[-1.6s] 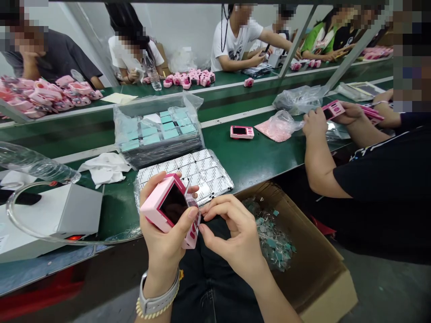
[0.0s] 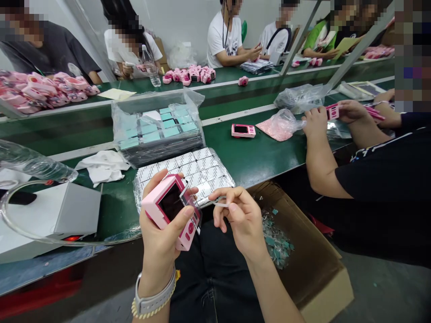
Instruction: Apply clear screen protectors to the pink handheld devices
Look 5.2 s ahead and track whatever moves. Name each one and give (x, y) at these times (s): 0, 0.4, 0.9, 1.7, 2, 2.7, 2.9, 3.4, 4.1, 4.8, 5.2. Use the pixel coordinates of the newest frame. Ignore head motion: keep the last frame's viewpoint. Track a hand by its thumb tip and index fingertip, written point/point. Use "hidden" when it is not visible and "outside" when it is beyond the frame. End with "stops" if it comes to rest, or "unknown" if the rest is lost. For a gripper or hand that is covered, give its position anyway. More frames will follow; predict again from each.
pink handheld device: (171, 210) (172, 211) (171, 209) (188, 209) (177, 215) (169, 235) (174, 241) (179, 243) (180, 240) (180, 240) (176, 240)
clear black-edged screen protector: (191, 199) (190, 199) (189, 196) (202, 205) (191, 206) (240, 187) (260, 179) (161, 241) (159, 246) (156, 243) (158, 237)
white adhesive backing strip: (214, 204) (204, 215) (233, 203) hidden hidden hidden hidden hidden hidden hidden hidden
left hand: (193, 204)/(168, 174) (193, 203)/(170, 175) (191, 199)/(167, 173) (213, 207)/(184, 179) (201, 208)/(171, 189) (129, 210)/(179, 194) (144, 202)/(184, 192) (160, 201)/(187, 194) (159, 201)/(189, 190) (158, 202)/(188, 189) (156, 203)/(183, 197)
right hand: (224, 202)/(227, 208) (221, 220)/(222, 212) (268, 202)/(267, 205) (254, 204)/(253, 204) (198, 203)/(198, 207) unknown

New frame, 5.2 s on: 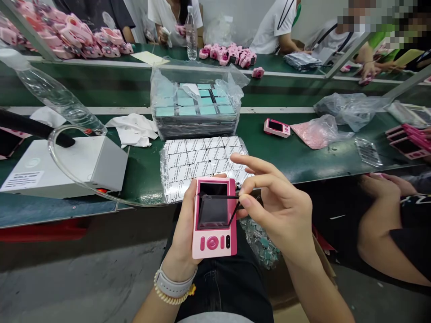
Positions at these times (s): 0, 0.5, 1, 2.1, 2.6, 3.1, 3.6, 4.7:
pink handheld device: (215, 218) (212, 218) (212, 218) (211, 206) (202, 202) (203, 203) (202, 206) (196, 212)
clear black-edged screen protector: (216, 210) (213, 209) (212, 205) (209, 196) (200, 193) (200, 195) (199, 198) (192, 204)
left hand: (199, 176)/(225, 178) (196, 177)/(220, 174) (193, 176)/(221, 172) (191, 174)/(209, 173) (205, 182)/(202, 174) (207, 184)/(204, 175) (205, 185)/(203, 176) (201, 189)/(198, 179)
right hand: (238, 195)/(241, 200) (228, 205)/(238, 195) (218, 209)/(229, 182) (213, 202)/(219, 176) (205, 199)/(209, 176) (206, 201)/(210, 176) (206, 206)/(209, 178) (200, 212)/(203, 180)

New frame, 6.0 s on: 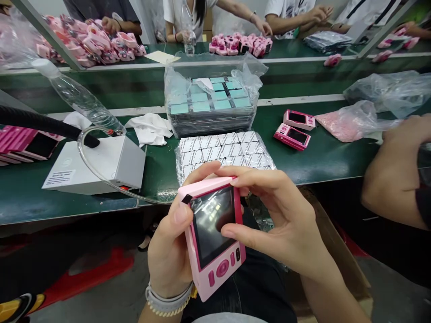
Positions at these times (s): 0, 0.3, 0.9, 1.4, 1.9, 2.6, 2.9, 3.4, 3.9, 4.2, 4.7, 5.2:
pink handheld device: (214, 233) (207, 235) (202, 243) (192, 241) (191, 239) (190, 239) (190, 239) (191, 238) (193, 235) (196, 231) (200, 223) (202, 222)
clear black-edged screen protector: (213, 223) (203, 220) (198, 226) (196, 232) (194, 232) (192, 231) (192, 231) (193, 229) (189, 220) (192, 216) (198, 208) (199, 208)
left hand: (181, 204)/(204, 163) (175, 191)/(196, 161) (167, 188)/(189, 179) (176, 211)/(192, 191) (171, 212)/(189, 190) (172, 212)/(189, 190) (168, 216)/(185, 191) (159, 209)/(182, 189) (158, 186)/(178, 178) (170, 180)/(191, 175) (177, 176)/(197, 172) (181, 176)/(200, 173)
right hand: (221, 237)/(232, 186) (210, 234)/(224, 186) (213, 212)/(214, 185) (205, 206)/(213, 194) (202, 205)/(210, 193) (201, 205)/(209, 194) (203, 203)/(208, 193) (205, 199)/(206, 189) (232, 194)/(208, 185) (241, 190)/(213, 186) (243, 187)/(213, 188) (242, 187)/(214, 185)

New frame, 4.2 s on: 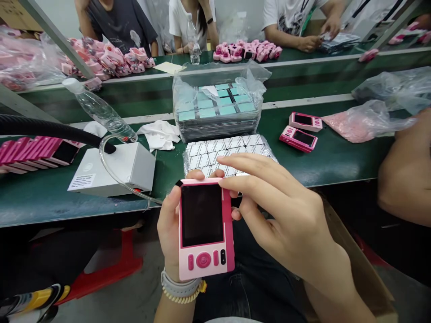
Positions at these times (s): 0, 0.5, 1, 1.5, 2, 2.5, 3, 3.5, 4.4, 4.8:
pink handheld device: (205, 228) (209, 222) (211, 221) (208, 225) (209, 229) (205, 241) (203, 239) (204, 237) (193, 252) (197, 265)
clear black-edged screen protector: (202, 214) (206, 209) (208, 208) (206, 211) (207, 216) (204, 232) (201, 228) (202, 222) (210, 238) (213, 257)
left hand: (182, 182)/(200, 178) (187, 179)/(204, 175) (191, 179)/(207, 176) (190, 180)/(209, 178) (187, 185)/(209, 181) (181, 202)/(205, 195) (181, 196)/(206, 192) (183, 189)/(204, 183) (189, 212)/(209, 194) (178, 237)/(214, 210)
right hand: (246, 191)/(221, 187) (248, 188)/(220, 189) (248, 189)/(221, 187) (248, 191)/(223, 191) (250, 196)/(222, 192) (241, 208)/(223, 203) (228, 206)/(226, 202) (229, 196)/(222, 194) (226, 195)/(221, 193) (229, 212)/(236, 212)

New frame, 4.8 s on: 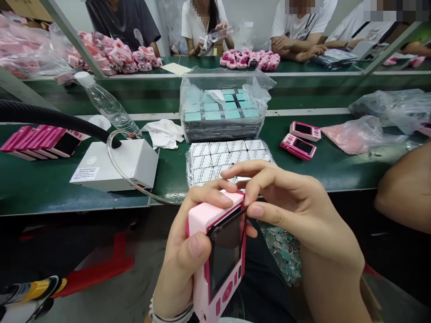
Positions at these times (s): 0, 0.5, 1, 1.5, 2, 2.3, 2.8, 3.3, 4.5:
pink handheld device: (219, 251) (223, 247) (222, 237) (220, 231) (220, 229) (215, 225) (213, 221) (215, 220) (225, 218)
clear black-edged screen protector: (226, 249) (222, 237) (221, 223) (218, 218) (216, 216) (211, 212) (210, 209) (210, 207) (221, 209)
left hand: (203, 225)/(230, 204) (195, 198)/(221, 194) (198, 188)/(217, 183) (196, 185)/(217, 182) (191, 183)/(212, 180) (181, 183)/(205, 178) (186, 187)/(200, 177) (182, 179)/(207, 175) (203, 193)/(215, 172)
right hand: (241, 208)/(248, 209) (247, 205)/(250, 208) (231, 198)/(243, 196) (226, 195)/(233, 191) (237, 186)/(232, 187) (247, 196)/(230, 184) (247, 197)/(229, 182) (264, 198)/(252, 182) (247, 213)/(235, 223)

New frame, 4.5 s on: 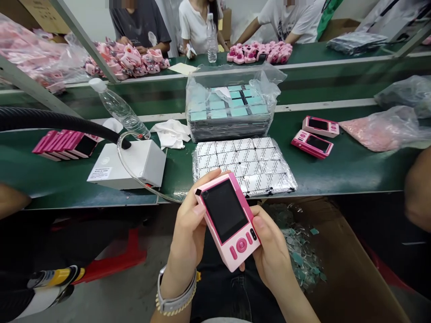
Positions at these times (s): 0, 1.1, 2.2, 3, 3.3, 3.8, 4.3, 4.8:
pink handheld device: (228, 220) (225, 229) (233, 228) (254, 210) (252, 203) (249, 202) (245, 200) (241, 206)
clear black-edged screen protector: (224, 210) (219, 224) (226, 222) (246, 208) (244, 201) (241, 202) (237, 200) (233, 206)
left hand: (204, 194)/(218, 173) (199, 198)/(213, 188) (221, 194)/(217, 206) (237, 202)/(242, 185) (235, 199)/(230, 180) (234, 203)/(222, 178) (228, 183)/(223, 177) (228, 185)/(224, 185)
right hand: (252, 216)/(239, 225) (249, 230)/(236, 231) (250, 216)/(245, 228) (258, 197)/(261, 204) (255, 208)/(261, 182) (252, 209)/(255, 184) (248, 208)/(259, 179) (242, 217)/(250, 184)

